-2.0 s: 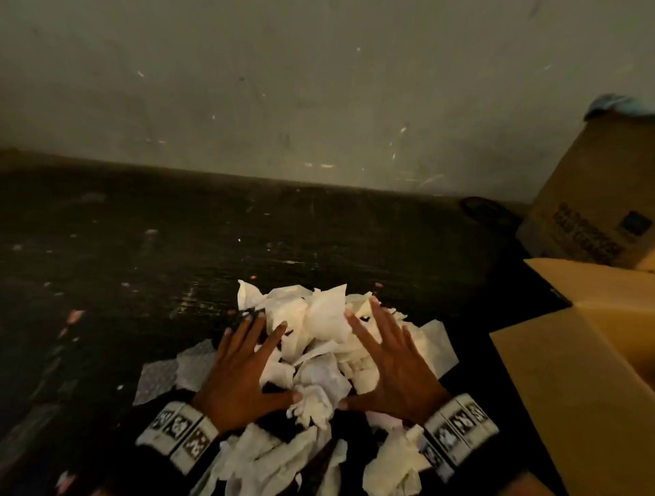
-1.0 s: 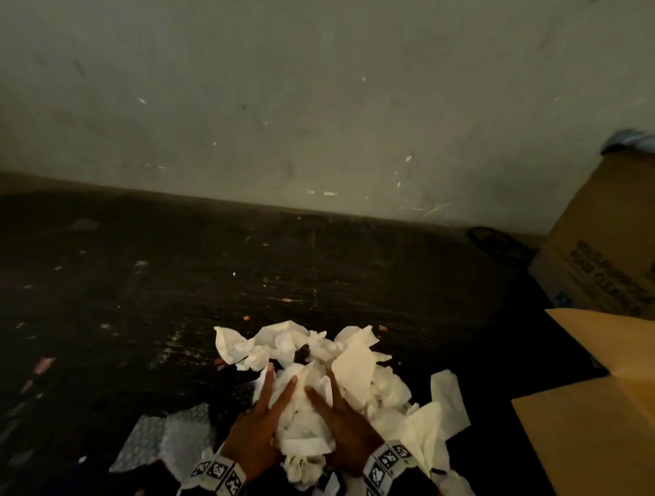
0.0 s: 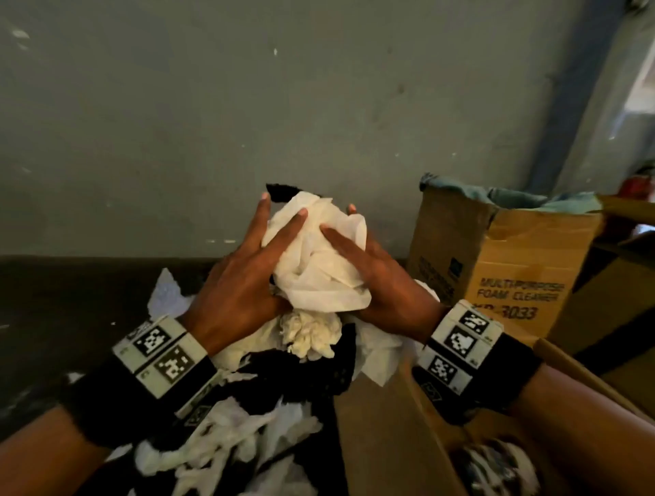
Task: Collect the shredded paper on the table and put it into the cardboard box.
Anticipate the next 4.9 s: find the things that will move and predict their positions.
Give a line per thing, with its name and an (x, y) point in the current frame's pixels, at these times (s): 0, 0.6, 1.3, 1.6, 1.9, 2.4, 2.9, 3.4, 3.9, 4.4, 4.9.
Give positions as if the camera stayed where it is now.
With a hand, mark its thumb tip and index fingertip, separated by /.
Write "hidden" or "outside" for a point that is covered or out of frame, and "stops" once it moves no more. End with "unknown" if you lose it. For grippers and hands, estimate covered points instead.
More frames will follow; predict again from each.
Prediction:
bunch of shredded paper: (312, 281) (536, 396) (503, 434) stops
bunch of shredded paper: hidden hidden hidden outside outside outside outside outside (178, 494) (167, 464) (298, 310)
left hand: (321, 300)/(302, 206) (545, 396)/(512, 321) (546, 385)/(523, 339) (398, 407)/(383, 358) outside/(162, 466) outside outside/(92, 458) outside/(143, 424) outside/(144, 420) (125, 495)/(123, 418) (275, 357)/(276, 277)
right hand: (324, 295)/(324, 227) (559, 390)/(527, 336) (539, 396)/(499, 362) (474, 411)/(433, 362) outside/(242, 421) outside/(233, 495) outside/(194, 427) (176, 490)/(187, 415) outside/(158, 428) outside/(118, 424) (274, 362)/(269, 285)

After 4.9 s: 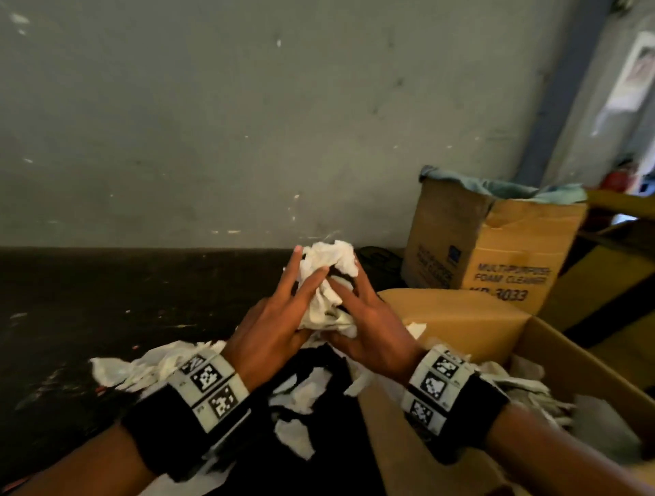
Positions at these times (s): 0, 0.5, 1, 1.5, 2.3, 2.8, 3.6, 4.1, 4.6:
bunch of shredded paper: (327, 291) (500, 352) (491, 390) (491, 390) (491, 390) hidden hidden hidden hidden
bunch of shredded paper: (154, 368) (154, 368) (154, 368) (154, 368) (154, 368) (154, 368) (180, 370) (171, 393) (159, 396)
left hand: (323, 328)/(327, 258) (523, 365)/(519, 308) (536, 362)/(524, 319) outside/(206, 430) outside/(90, 475) outside/(125, 469) (159, 386)/(146, 346) (172, 412)/(166, 347) (158, 407)/(157, 353)
right hand: (321, 333)/(319, 266) (531, 364)/(509, 323) (536, 352)/(514, 326) (270, 477)/(257, 400) outside/(186, 445) outside/(189, 453) (200, 365)/(213, 328) (169, 416)/(173, 357) (160, 415)/(151, 354)

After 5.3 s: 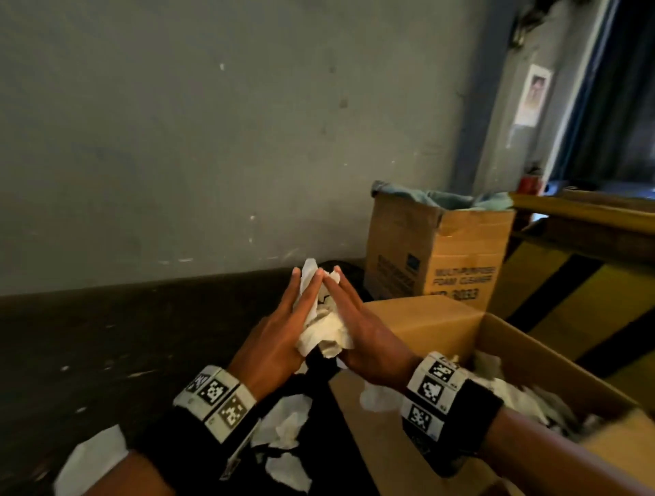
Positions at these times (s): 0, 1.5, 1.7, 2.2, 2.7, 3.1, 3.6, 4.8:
bunch of shredded paper: (322, 312) (443, 376) (443, 376) (443, 376) hidden hidden hidden hidden
bunch of shredded paper: outside outside outside outside outside outside outside (458, 394)
left hand: (333, 341)/(318, 268) outside outside outside outside outside outside (495, 394)/(494, 343)
right hand: (316, 345)/(329, 269) outside/(218, 488) outside/(280, 482) outside/(196, 455) (220, 476)/(243, 422) outside outside (514, 398)/(474, 330)

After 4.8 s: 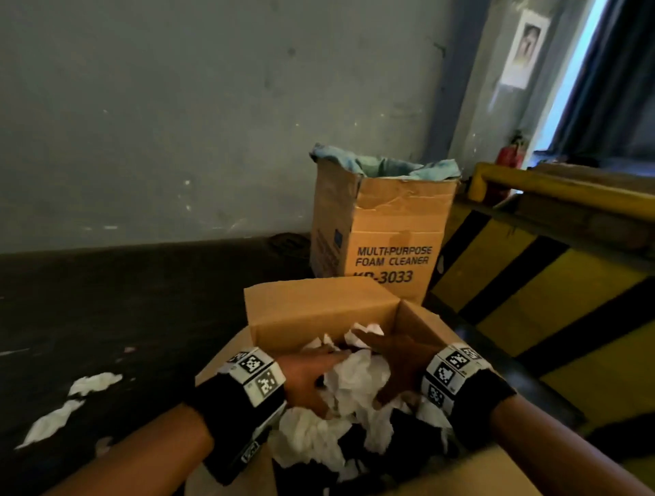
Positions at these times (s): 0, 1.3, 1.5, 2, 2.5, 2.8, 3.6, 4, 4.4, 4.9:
bunch of shredded paper: (353, 389) hidden hidden hidden hidden hidden hidden hidden (348, 408) (348, 408)
bunch of shredded paper: hidden outside outside outside outside outside outside outside outside (120, 365)
left hand: (338, 406)/(360, 342) outside outside outside outside outside outside outside outside (154, 368)/(171, 337)
right hand: (367, 410)/(353, 322) outside outside (19, 420)/(62, 375) outside outside outside outside outside (197, 375)/(186, 344)

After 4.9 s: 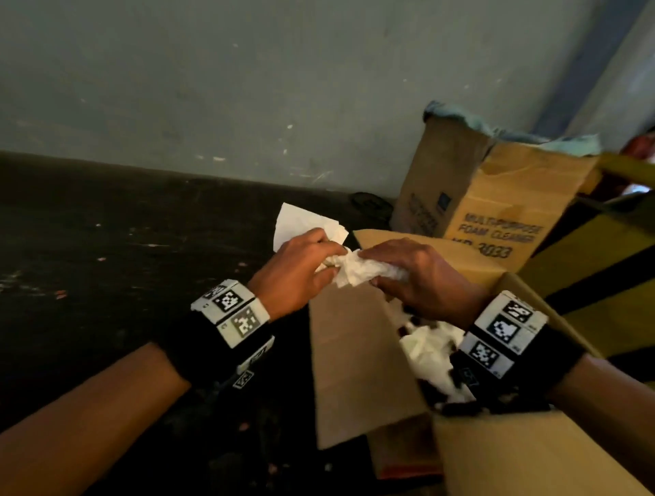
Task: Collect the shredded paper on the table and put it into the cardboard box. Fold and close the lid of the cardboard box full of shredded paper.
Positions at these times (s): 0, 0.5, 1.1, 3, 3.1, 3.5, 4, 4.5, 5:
brown cardboard box with red print: (440, 368) (440, 368) (440, 368) (440, 368) (440, 368) (440, 368) (449, 378) stops
bunch of shredded paper: (333, 254) (524, 312) (456, 340) hidden (515, 352) (539, 379) stops
left hand: (339, 266)/(349, 246) (521, 319)/(504, 294) (497, 381)/(449, 309) unknown
right hand: (371, 280)/(359, 255) (515, 327)/(491, 299) (447, 359)/(431, 316) unknown

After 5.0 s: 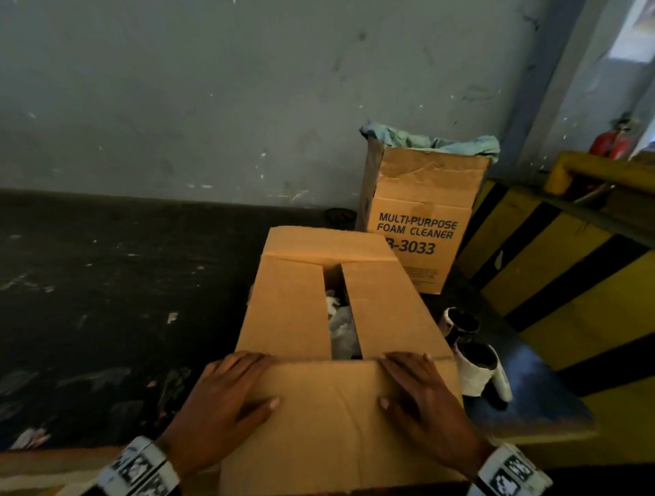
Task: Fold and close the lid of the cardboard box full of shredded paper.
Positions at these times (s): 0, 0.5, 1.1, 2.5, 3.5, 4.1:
brown cardboard box with red print: (338, 353) (327, 319) (326, 292) (336, 344) (271, 332) (275, 312)
left hand: (276, 404)/(284, 355) (298, 261)/(287, 238) (296, 225)/(256, 187) (329, 324)/(341, 267) (247, 286)/(239, 269) (211, 264)/(211, 254)
right hand: (378, 406)/(373, 357) (393, 269)/(392, 250) (407, 204)/(411, 187) (437, 326)/(423, 258) (337, 280)/(335, 264) (308, 260)/(315, 257)

